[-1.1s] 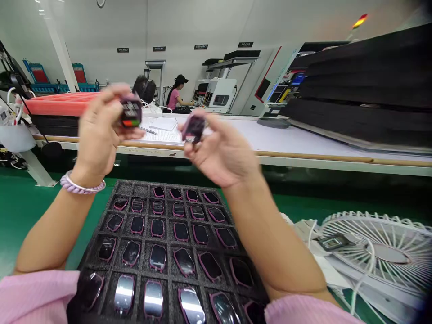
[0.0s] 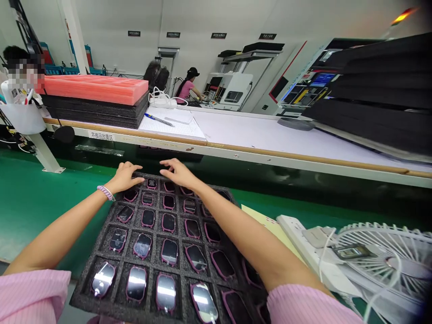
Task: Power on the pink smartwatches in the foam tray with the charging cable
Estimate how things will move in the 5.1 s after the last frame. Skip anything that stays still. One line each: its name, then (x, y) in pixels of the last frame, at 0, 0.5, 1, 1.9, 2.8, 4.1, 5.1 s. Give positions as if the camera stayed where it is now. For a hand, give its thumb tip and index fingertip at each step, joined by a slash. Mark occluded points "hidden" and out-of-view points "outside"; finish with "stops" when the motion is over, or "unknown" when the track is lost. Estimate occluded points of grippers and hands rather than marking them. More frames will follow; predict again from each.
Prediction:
pink smartwatch: (186, 190) (185, 187) (190, 184) (197, 187) (200, 189) (201, 192) (199, 193)
left hand: (144, 179)/(143, 167) (176, 190)/(173, 184) (186, 183)/(175, 177) (178, 188)/(178, 171) (179, 189)/(179, 175) stops
right hand: (161, 172)/(158, 165) (182, 191)/(182, 188) (189, 178)/(183, 176) (202, 190)/(188, 177) (206, 194)/(191, 180) (208, 197)/(193, 183) (206, 197)/(189, 184)

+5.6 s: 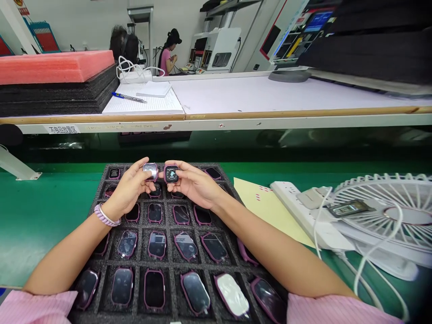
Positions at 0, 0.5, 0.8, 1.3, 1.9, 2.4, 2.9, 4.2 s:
pink smartwatch: (151, 172) (155, 174) (155, 175) (157, 176) (156, 175) (158, 177) (159, 178) (151, 173)
left hand: (152, 170)/(149, 159) (158, 178)/(154, 165) (159, 179)/(156, 167) (159, 182)/(156, 168) (161, 180)/(156, 167) (159, 172)/(157, 168) (159, 181)/(159, 170) (156, 173)/(153, 160)
right hand: (172, 172)/(166, 164) (172, 181)/(168, 164) (171, 180)/(167, 165) (173, 182)/(167, 166) (173, 184)/(167, 165) (175, 168)/(170, 165) (171, 175)/(169, 166) (174, 181)/(168, 161)

